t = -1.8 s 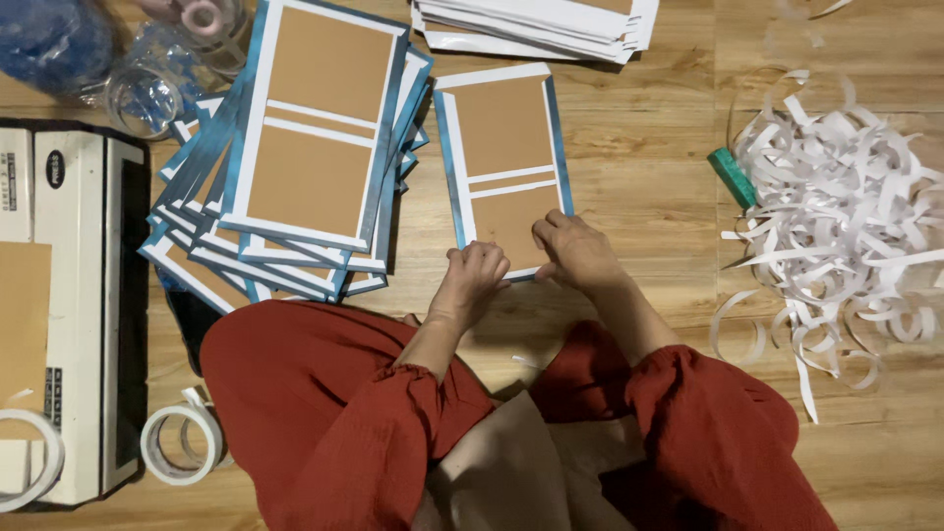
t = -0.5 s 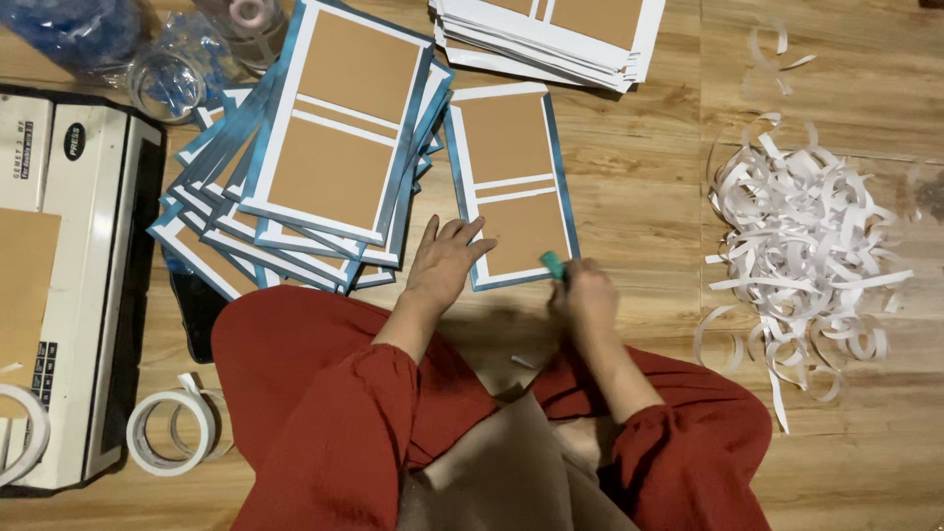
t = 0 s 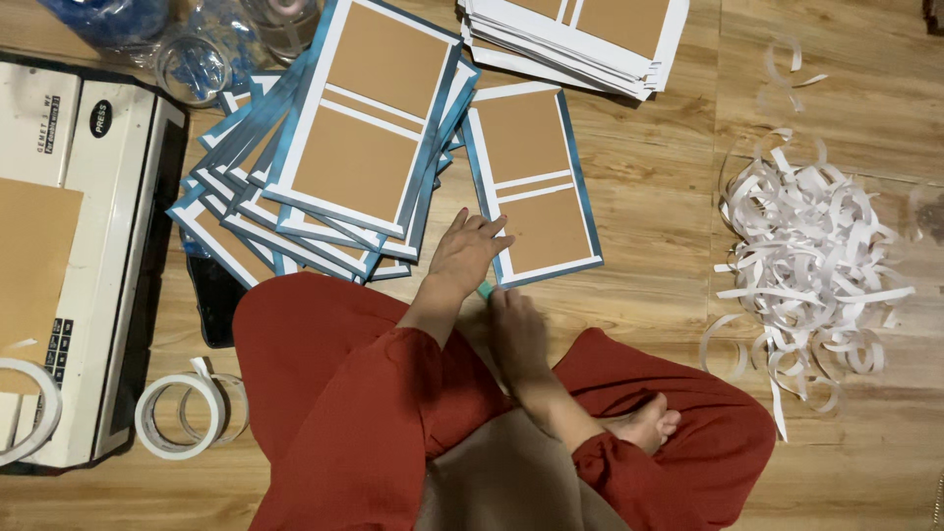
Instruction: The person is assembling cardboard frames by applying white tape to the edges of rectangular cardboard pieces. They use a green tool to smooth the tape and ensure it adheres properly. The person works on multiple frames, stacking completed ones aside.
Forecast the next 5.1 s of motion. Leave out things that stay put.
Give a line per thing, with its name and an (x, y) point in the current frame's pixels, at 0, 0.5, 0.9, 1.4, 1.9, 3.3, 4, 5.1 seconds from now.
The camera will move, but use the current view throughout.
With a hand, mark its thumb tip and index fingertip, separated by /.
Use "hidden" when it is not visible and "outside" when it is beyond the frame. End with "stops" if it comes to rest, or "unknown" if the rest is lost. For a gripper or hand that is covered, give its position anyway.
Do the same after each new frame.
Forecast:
cardboard cover with blue and white edges: (533, 186) (531, 184) (535, 210) (541, 280) (565, 225) (545, 199) stops
green smoothing tool: (485, 291) (646, 252) (684, 259) stops
left hand: (480, 249)/(509, 240) (485, 251)/(508, 241) (501, 231)/(463, 206) (512, 267)/(484, 236) (593, 194)/(627, 191) (480, 252)/(504, 235) (483, 246)/(507, 237) (526, 293)/(511, 236)
right hand: (499, 308)/(503, 298) (638, 262)/(657, 250) (558, 292)/(571, 292) (526, 341)/(540, 349) (654, 241)/(651, 231) (491, 295)/(497, 296) (536, 273)/(539, 269) (575, 261)/(592, 278)

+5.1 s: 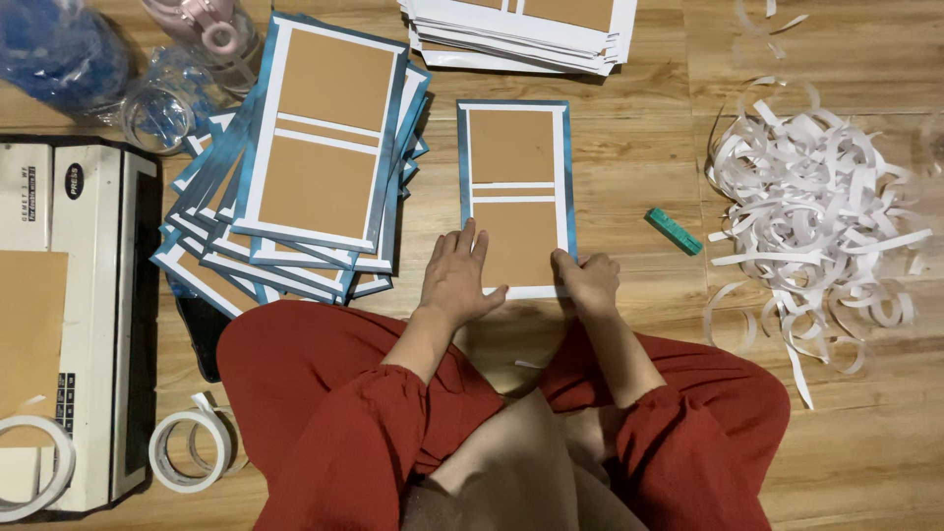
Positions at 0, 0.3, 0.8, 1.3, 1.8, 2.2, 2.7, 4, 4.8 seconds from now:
green smoothing tool: (674, 232) (674, 232) (674, 232) (674, 232) (518, 271) (598, 246) hidden (676, 266) (676, 266)
left hand: (503, 292)/(482, 238) (510, 304)/(500, 240) (508, 284)/(496, 243) (507, 268)/(497, 243) (508, 261)/(511, 227) (488, 253)/(506, 231) (477, 237)/(504, 234) (479, 232)/(446, 216) (480, 221)/(471, 197)
right hand: (555, 253)/(578, 267) (556, 269)/(578, 249) (540, 279)/(546, 247) (581, 227)/(595, 212) (522, 293)/(534, 280) (588, 264)/(605, 260) (439, 324)/(448, 314) (557, 273)/(571, 257) (539, 262)/(549, 259)

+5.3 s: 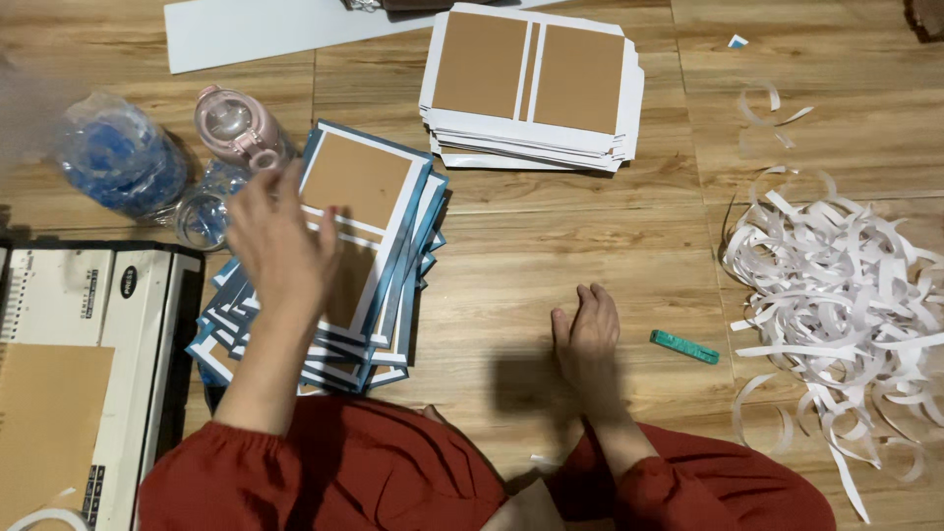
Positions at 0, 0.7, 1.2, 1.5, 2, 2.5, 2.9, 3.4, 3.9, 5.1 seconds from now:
cardboard cover with white flaps: (528, 72) (538, 84) (556, 255) (544, 293) (540, 292) (538, 293) (536, 292) (538, 295) stops
left hand: (329, 216)/(300, 164) (490, 152)/(502, 126) (538, 327)/(540, 296) (473, 348)/(477, 314) (467, 348)/(475, 313) (465, 348)/(474, 313) (466, 349)/(473, 313) (466, 348)/(475, 313) (467, 348)/(475, 312) (458, 349)/(477, 310)
right hand: (557, 310)/(580, 287) (545, 305)/(573, 268) (648, 300)/(646, 295) (602, 345)/(635, 331) (481, 364)/(486, 362) (480, 360)/(483, 355) (512, 356)/(516, 350) (482, 369)/(489, 364) (485, 361)/(494, 354) (908, 282)/(898, 275)

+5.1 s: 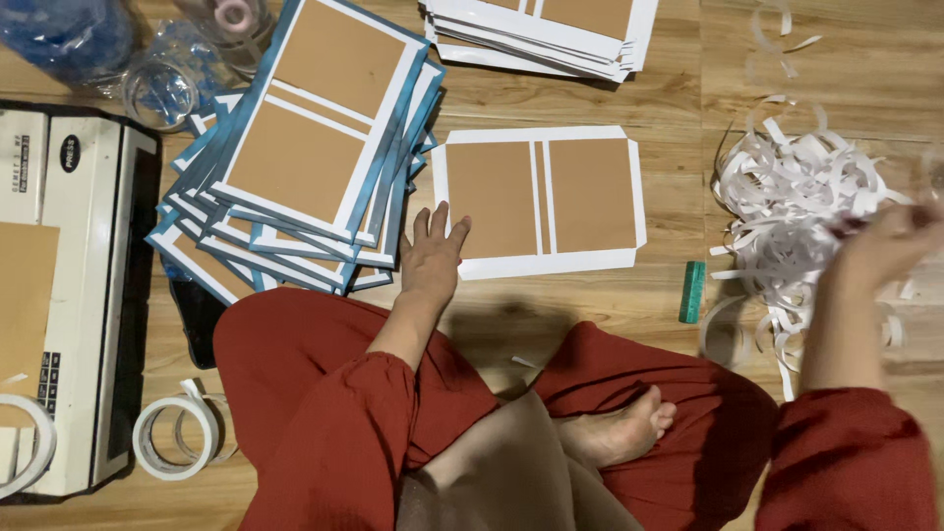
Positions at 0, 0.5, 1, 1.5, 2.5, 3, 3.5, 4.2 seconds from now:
green smoothing tool: (692, 292) (692, 292) (692, 292) (692, 292) (692, 292) (615, 257) (644, 229) hidden
cardboard cover with white flaps: (541, 199) (533, 200) (524, 213) (523, 205) (521, 206) (529, 203) stops
left hand: (444, 259)/(465, 220) (508, 298)/(493, 226) (500, 252)/(503, 239) (512, 256)/(502, 243) (505, 252)/(506, 219) (493, 256)/(500, 211) (477, 252)/(494, 213) (464, 230)/(496, 219)
right hand: (881, 211)/(873, 204) (604, 215)/(624, 228) (546, 292)/(567, 238) (547, 270)/(557, 245) (607, 260)/(640, 228) (612, 272)/(624, 267) (633, 242)/(649, 236) (445, 311)/(453, 304)

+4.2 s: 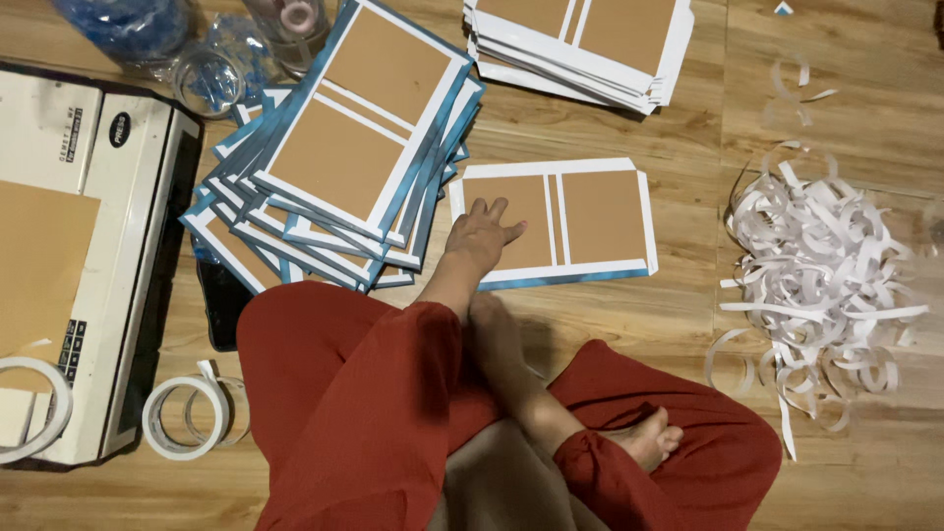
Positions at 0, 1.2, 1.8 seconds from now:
left hand: (491, 240)/(522, 232) (492, 251)/(480, 217) (517, 301)/(515, 266)
right hand: (463, 316)/(470, 310) (625, 260)/(638, 249) (549, 229)/(563, 178)

